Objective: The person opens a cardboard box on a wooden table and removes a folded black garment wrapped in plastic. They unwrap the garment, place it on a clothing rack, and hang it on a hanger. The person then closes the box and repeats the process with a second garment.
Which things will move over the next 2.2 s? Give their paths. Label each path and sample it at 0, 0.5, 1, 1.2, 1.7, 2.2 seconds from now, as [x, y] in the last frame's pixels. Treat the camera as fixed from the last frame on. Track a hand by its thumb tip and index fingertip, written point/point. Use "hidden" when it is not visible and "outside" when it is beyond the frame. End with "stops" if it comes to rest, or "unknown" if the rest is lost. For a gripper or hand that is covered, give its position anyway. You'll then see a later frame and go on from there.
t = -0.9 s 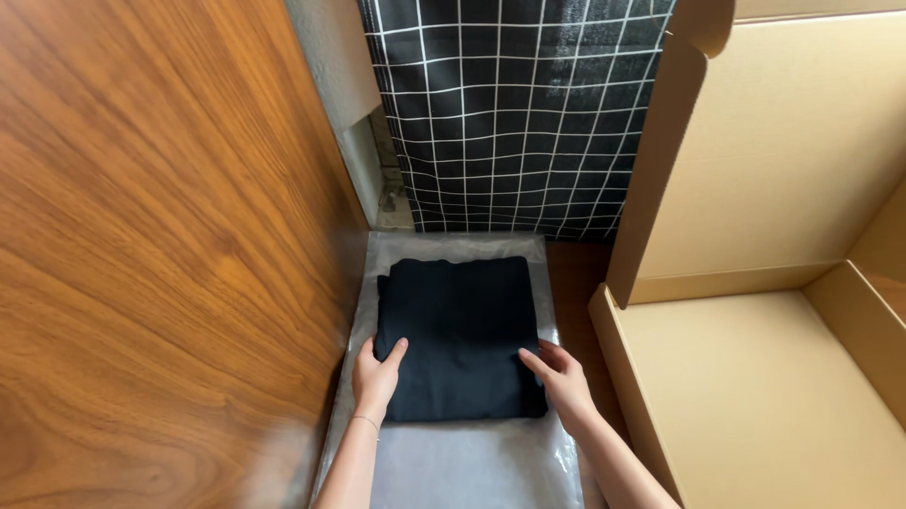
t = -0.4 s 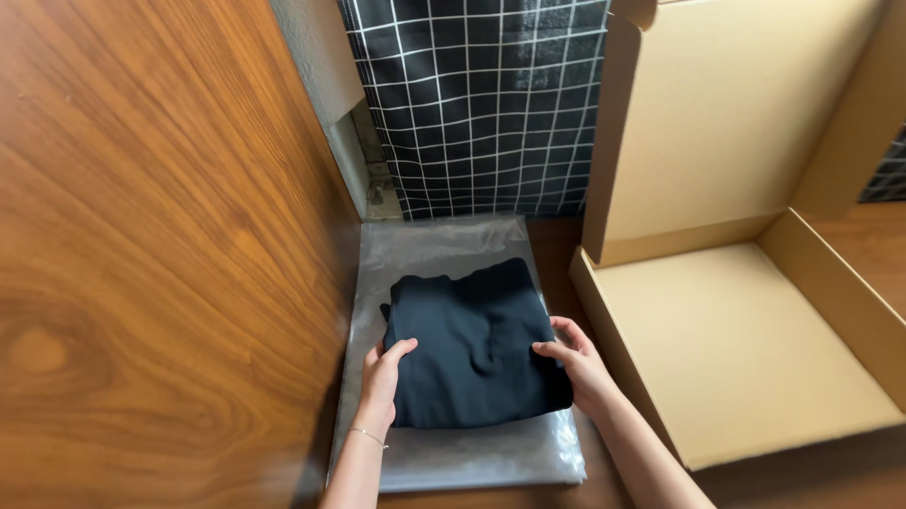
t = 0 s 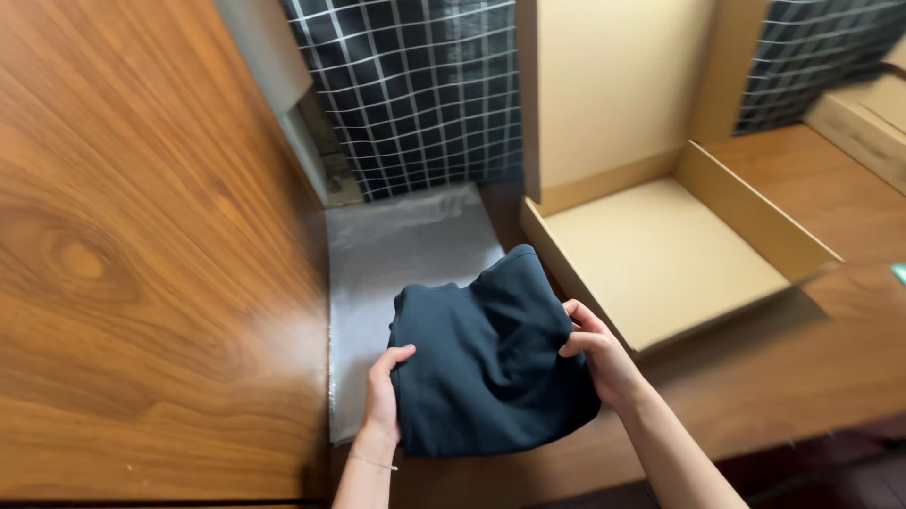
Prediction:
folded black garment: [491, 361] [621, 465] outside outside outside outside
left hand: [412, 349]/[427, 352] [517, 381]/[552, 384] [762, 500]/outside outside outside outside
right hand: [565, 354]/[568, 328] outside/[773, 478] outside outside outside outside

